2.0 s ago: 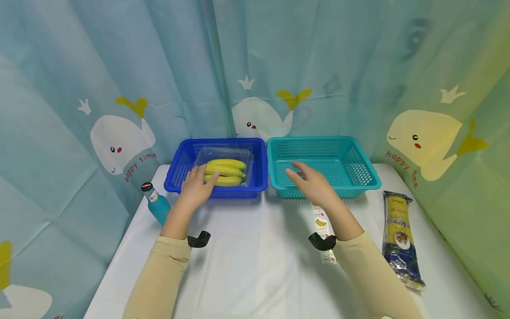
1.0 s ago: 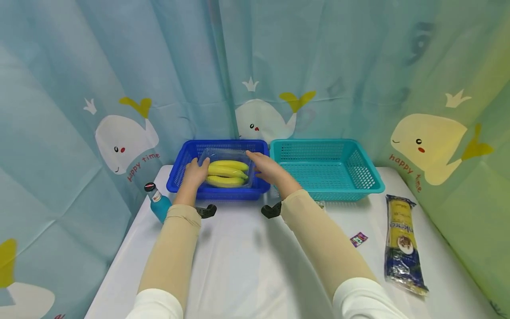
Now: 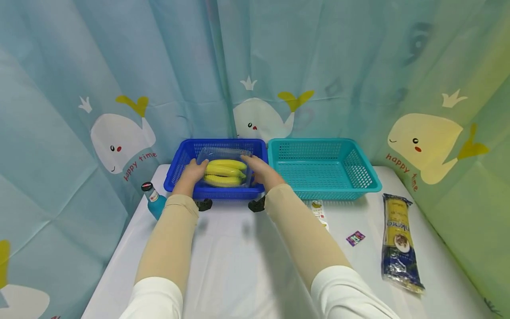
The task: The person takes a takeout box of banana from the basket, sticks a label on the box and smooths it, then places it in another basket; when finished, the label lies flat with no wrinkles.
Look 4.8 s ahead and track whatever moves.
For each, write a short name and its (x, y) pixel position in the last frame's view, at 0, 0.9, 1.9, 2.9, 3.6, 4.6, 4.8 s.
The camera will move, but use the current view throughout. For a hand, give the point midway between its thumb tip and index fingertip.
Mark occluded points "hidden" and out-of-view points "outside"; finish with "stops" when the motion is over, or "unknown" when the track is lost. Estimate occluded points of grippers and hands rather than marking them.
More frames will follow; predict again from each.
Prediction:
clear plastic box of bananas: (225, 168) (225, 168) (231, 159) (261, 187) (268, 214) (271, 225) (271, 225)
left hand: (209, 159) (208, 159) (211, 150) (233, 174) (242, 189) (248, 202) (248, 202)
right hand: (256, 156) (255, 158) (267, 146) (303, 164) (311, 188) (312, 202) (310, 202)

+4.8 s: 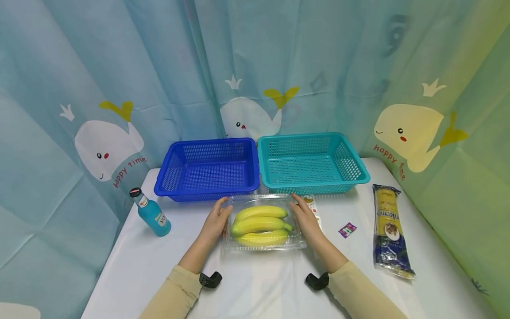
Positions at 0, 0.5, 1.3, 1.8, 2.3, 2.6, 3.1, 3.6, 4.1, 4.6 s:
left hand: (240, 201) (240, 201) (254, 208) (317, 254) (335, 286) (336, 279) (332, 282) unknown
right hand: (301, 197) (301, 198) (309, 196) (318, 197) (320, 214) (322, 224) (323, 229) stops

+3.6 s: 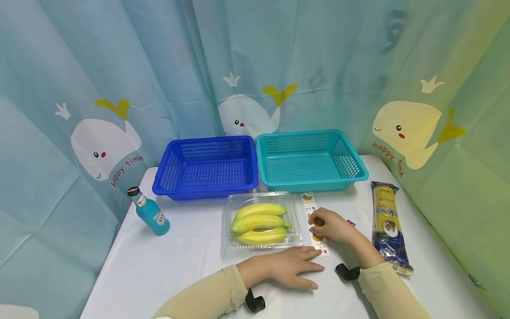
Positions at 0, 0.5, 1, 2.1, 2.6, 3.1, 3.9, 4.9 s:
white banana sticker label: (312, 220) (312, 220) (312, 220) (312, 219) (314, 215) (320, 209) (317, 206) (319, 210)
right hand: (321, 227) (321, 227) (321, 226) (321, 221) (325, 212) (334, 203) stops

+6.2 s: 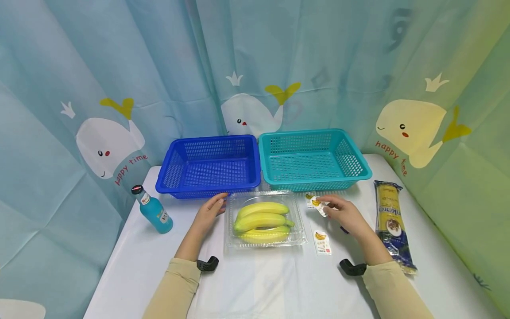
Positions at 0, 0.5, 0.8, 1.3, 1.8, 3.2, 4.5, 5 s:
white banana sticker label: (318, 206) (311, 199) (300, 195) (280, 201) (268, 205) (263, 210) stops
right hand: (329, 204) (323, 199) (310, 195) (290, 200) (278, 206) (272, 212) (269, 213) (278, 211)

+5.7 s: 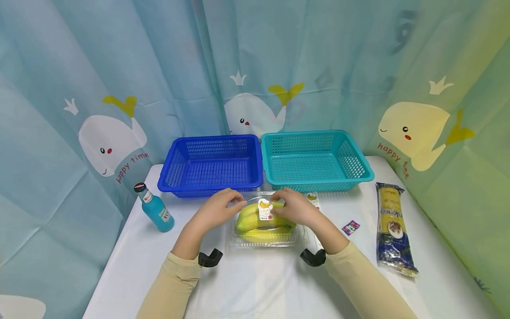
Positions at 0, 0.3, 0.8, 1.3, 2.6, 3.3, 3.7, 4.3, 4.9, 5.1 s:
left hand: (255, 204) (262, 208) (265, 212) (266, 218) (267, 207) (268, 203) (267, 201) (257, 195) (239, 200) (239, 201)
right hand: (281, 206) (280, 207) (280, 210) (281, 214) (276, 208) (278, 201) (278, 199) (285, 196) (308, 195) (312, 196)

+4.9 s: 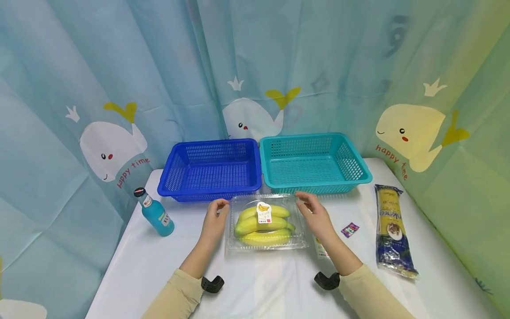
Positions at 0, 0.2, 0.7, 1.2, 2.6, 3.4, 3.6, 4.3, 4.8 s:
clear plastic box of bananas: (265, 222) (265, 222) (264, 222) (264, 222) (273, 208) (289, 180) (293, 173) (300, 160) (305, 157)
white banana sticker label: (264, 213) (264, 213) (264, 212) (265, 213) (273, 200) (289, 170) (293, 164) (300, 150) (305, 147)
right hand: (306, 197) (310, 198) (311, 199) (308, 199) (321, 189) (340, 166) (344, 161) (351, 151) (353, 146)

